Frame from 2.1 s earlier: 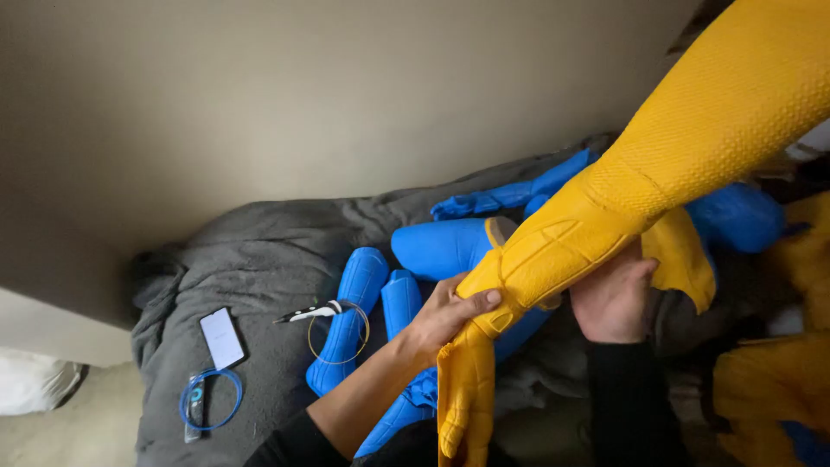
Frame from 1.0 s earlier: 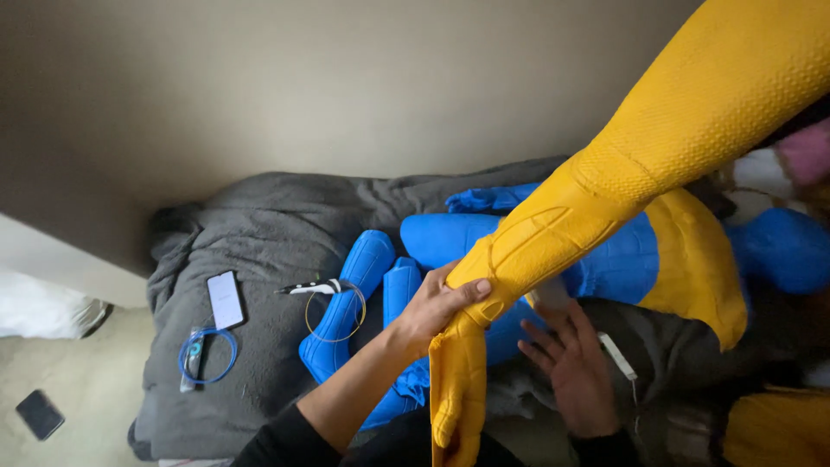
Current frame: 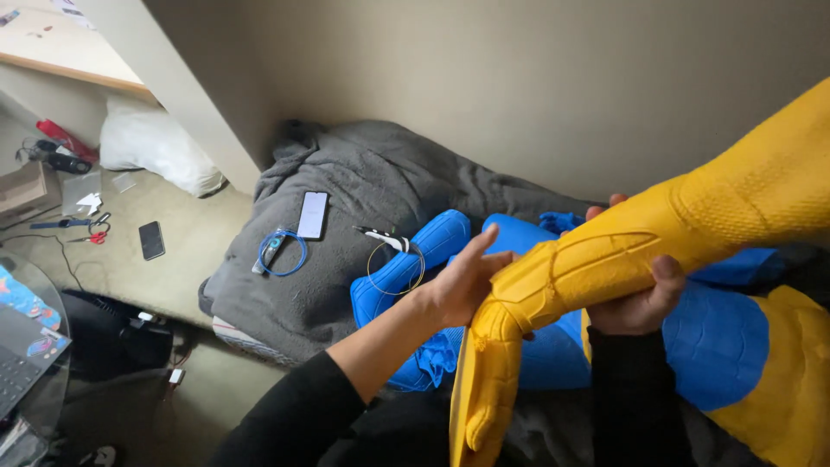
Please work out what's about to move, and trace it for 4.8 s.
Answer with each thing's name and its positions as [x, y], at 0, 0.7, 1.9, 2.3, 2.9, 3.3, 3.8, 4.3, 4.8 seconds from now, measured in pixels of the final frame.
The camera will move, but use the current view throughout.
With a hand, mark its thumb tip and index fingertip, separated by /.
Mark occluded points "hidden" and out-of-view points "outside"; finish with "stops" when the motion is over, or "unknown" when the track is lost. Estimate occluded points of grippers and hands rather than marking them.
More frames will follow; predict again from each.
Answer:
yellow plastic model arm: [655, 233] [715, 254] [447, 190] [448, 171] [456, 192] [531, 247] [485, 231] [545, 255] [629, 298]
black and white 3D pen with yellow filament: [385, 239] [385, 239] [385, 239] [385, 239] [549, 286] [602, 440] outside outside outside
left hand: [494, 226]/[547, 264] [553, 288]/[575, 293] [382, 258]/[406, 264] [372, 237]/[402, 242] [355, 249]/[391, 251] [422, 301]/[458, 295] [376, 302]/[414, 295] [414, 321]/[451, 306] [477, 336]/[517, 315]
right hand: [665, 258]/[642, 199] [780, 335]/[746, 266] [477, 310]/[490, 291] [477, 256]/[480, 253] [547, 286]/[544, 292] [602, 435]/[608, 422] outside outside/[598, 465] [499, 458]/[536, 446]

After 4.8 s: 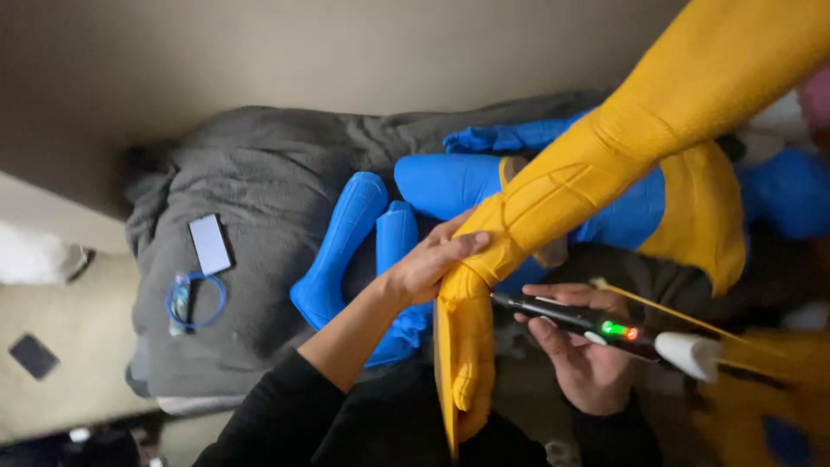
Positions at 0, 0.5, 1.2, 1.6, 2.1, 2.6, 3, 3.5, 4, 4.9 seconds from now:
yellow plastic model arm: [599, 158] [626, 174] [634, 176] [642, 181] [653, 185] [650, 188] [662, 199] [663, 191] [643, 193] [621, 190]
black and white 3D pen with yellow filament: [610, 330] [567, 366] [544, 364] [544, 356] [558, 366] [560, 368] [557, 370] [566, 380] [552, 356] [553, 331]
left hand: [485, 237]/[506, 212] [500, 240]/[525, 215] [508, 236]/[533, 211] [516, 240]/[537, 211] [521, 244]/[535, 210] [525, 250]/[534, 213] [530, 257]/[542, 218] [528, 251]/[540, 213] [523, 245]/[528, 215] [516, 238]/[534, 218]
right hand: [539, 323]/[566, 300] [509, 329]/[544, 312] [504, 318]/[521, 303] [503, 312]/[532, 305] [516, 325]/[547, 315] [515, 324]/[554, 312] [513, 327]/[548, 314] [523, 334]/[553, 328] [518, 313]/[535, 306] [503, 298]/[520, 282]

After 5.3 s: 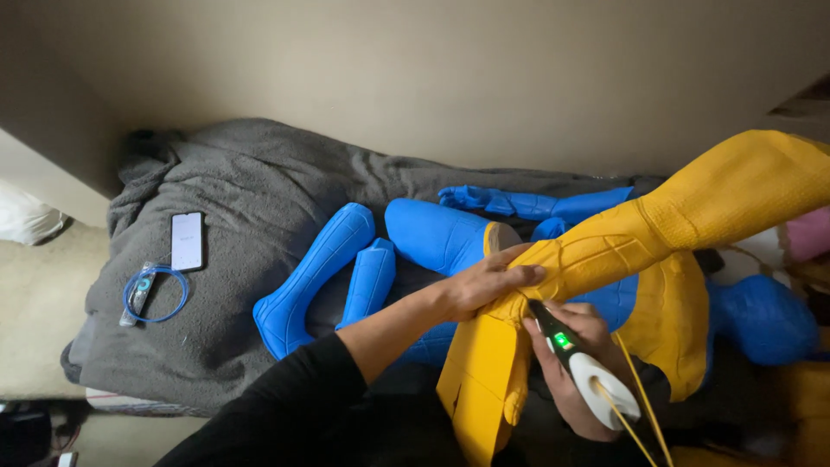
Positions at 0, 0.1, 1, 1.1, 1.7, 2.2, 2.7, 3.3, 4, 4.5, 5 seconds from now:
black and white 3D pen with yellow filament: [572, 354] [579, 356] [566, 354] [563, 349] [575, 362] [574, 351] [561, 331] [556, 333] [561, 341] [546, 336] [571, 360]
right hand: [529, 325]/[551, 309] [531, 325]/[559, 312] [527, 327]/[553, 309] [524, 327]/[548, 310] [531, 333]/[561, 318] [528, 325]/[557, 310] [518, 319]/[537, 302] [518, 322]/[538, 303] [521, 326]/[543, 304] [513, 324]/[534, 302] [529, 337]/[555, 319]

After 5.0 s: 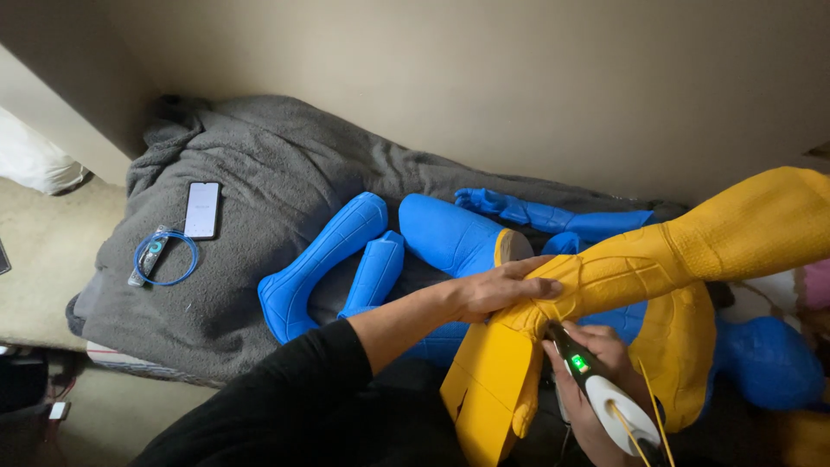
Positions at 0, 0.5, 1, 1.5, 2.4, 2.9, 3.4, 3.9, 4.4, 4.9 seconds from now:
black and white 3D pen with yellow filament: [586, 375] [585, 367] [572, 342] [573, 336] [591, 371] [580, 351] [586, 358] [600, 375] [608, 360] [610, 349]
right hand: [545, 347]/[574, 332] [541, 340]/[573, 326] [530, 327]/[555, 308] [527, 320]/[552, 302] [544, 345]/[571, 331] [532, 330]/[559, 313] [538, 340]/[566, 322] [548, 349]/[575, 333] [547, 337]/[576, 323] [544, 331]/[574, 314]

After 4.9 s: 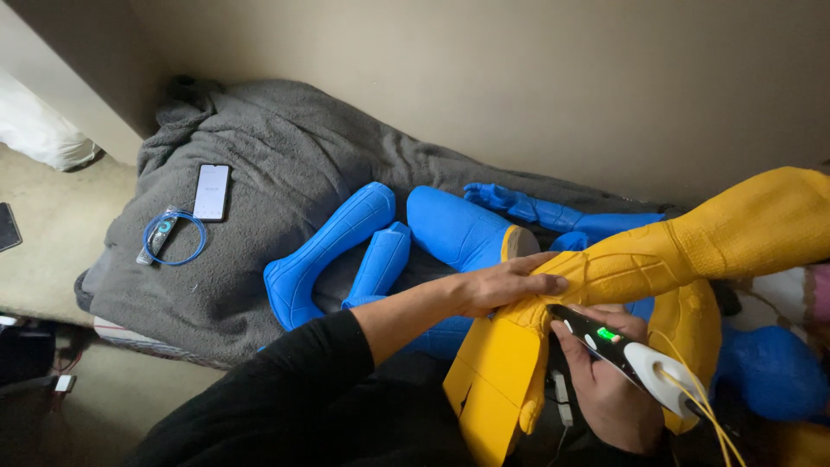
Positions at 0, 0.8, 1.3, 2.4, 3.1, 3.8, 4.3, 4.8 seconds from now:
yellow plastic model arm: [661, 257] [665, 258] [664, 256] [657, 249] [644, 241] [650, 246] [659, 252] [662, 250]
black and white 3D pen with yellow filament: [622, 348] [618, 357] [622, 357] [607, 364] [599, 355] [599, 352] [593, 350] [604, 377]
right hand: [555, 327]/[587, 311] [557, 335]/[589, 320] [558, 336]/[592, 321] [555, 339]/[586, 327] [544, 331]/[572, 317] [544, 330]/[571, 315] [542, 327]/[574, 310] [551, 348]/[588, 336]

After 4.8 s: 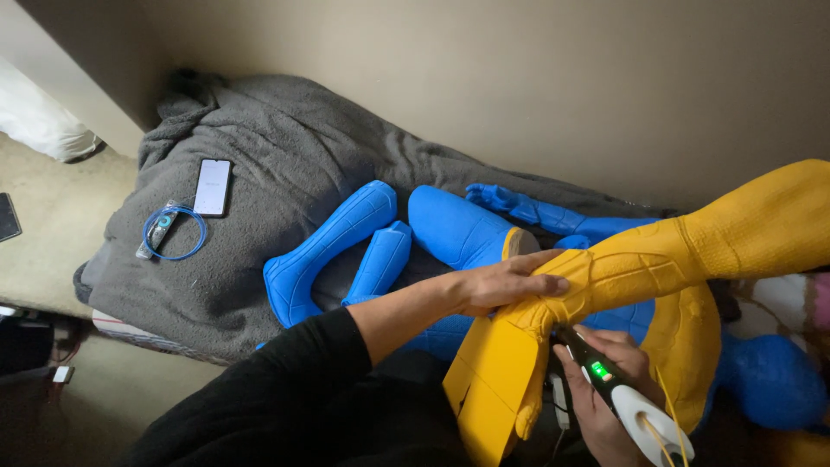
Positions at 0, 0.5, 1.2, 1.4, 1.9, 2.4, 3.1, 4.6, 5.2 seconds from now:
yellow plastic model arm: [669, 254] [670, 256] [671, 259] [670, 258] [667, 254] [666, 253] [666, 258] [649, 252] [647, 252]
black and white 3D pen with yellow filament: [608, 383] [610, 364] [610, 369] [617, 384] [615, 391] [613, 398] [636, 394] [582, 403] [593, 404]
left hand: [565, 284]/[563, 258] [565, 285]/[561, 258] [565, 289]/[562, 261] [566, 287]/[563, 259] [562, 282]/[560, 255] [563, 283]/[562, 256] [561, 287]/[565, 261] [549, 278]/[554, 257] [546, 278]/[556, 258]
right hand: [555, 352]/[593, 340] [552, 335]/[582, 321] [554, 339]/[585, 326] [558, 349]/[583, 333] [557, 349]/[592, 340] [558, 351]/[596, 348] [566, 350]/[608, 350] [536, 349]/[562, 345] [544, 348]/[580, 355]

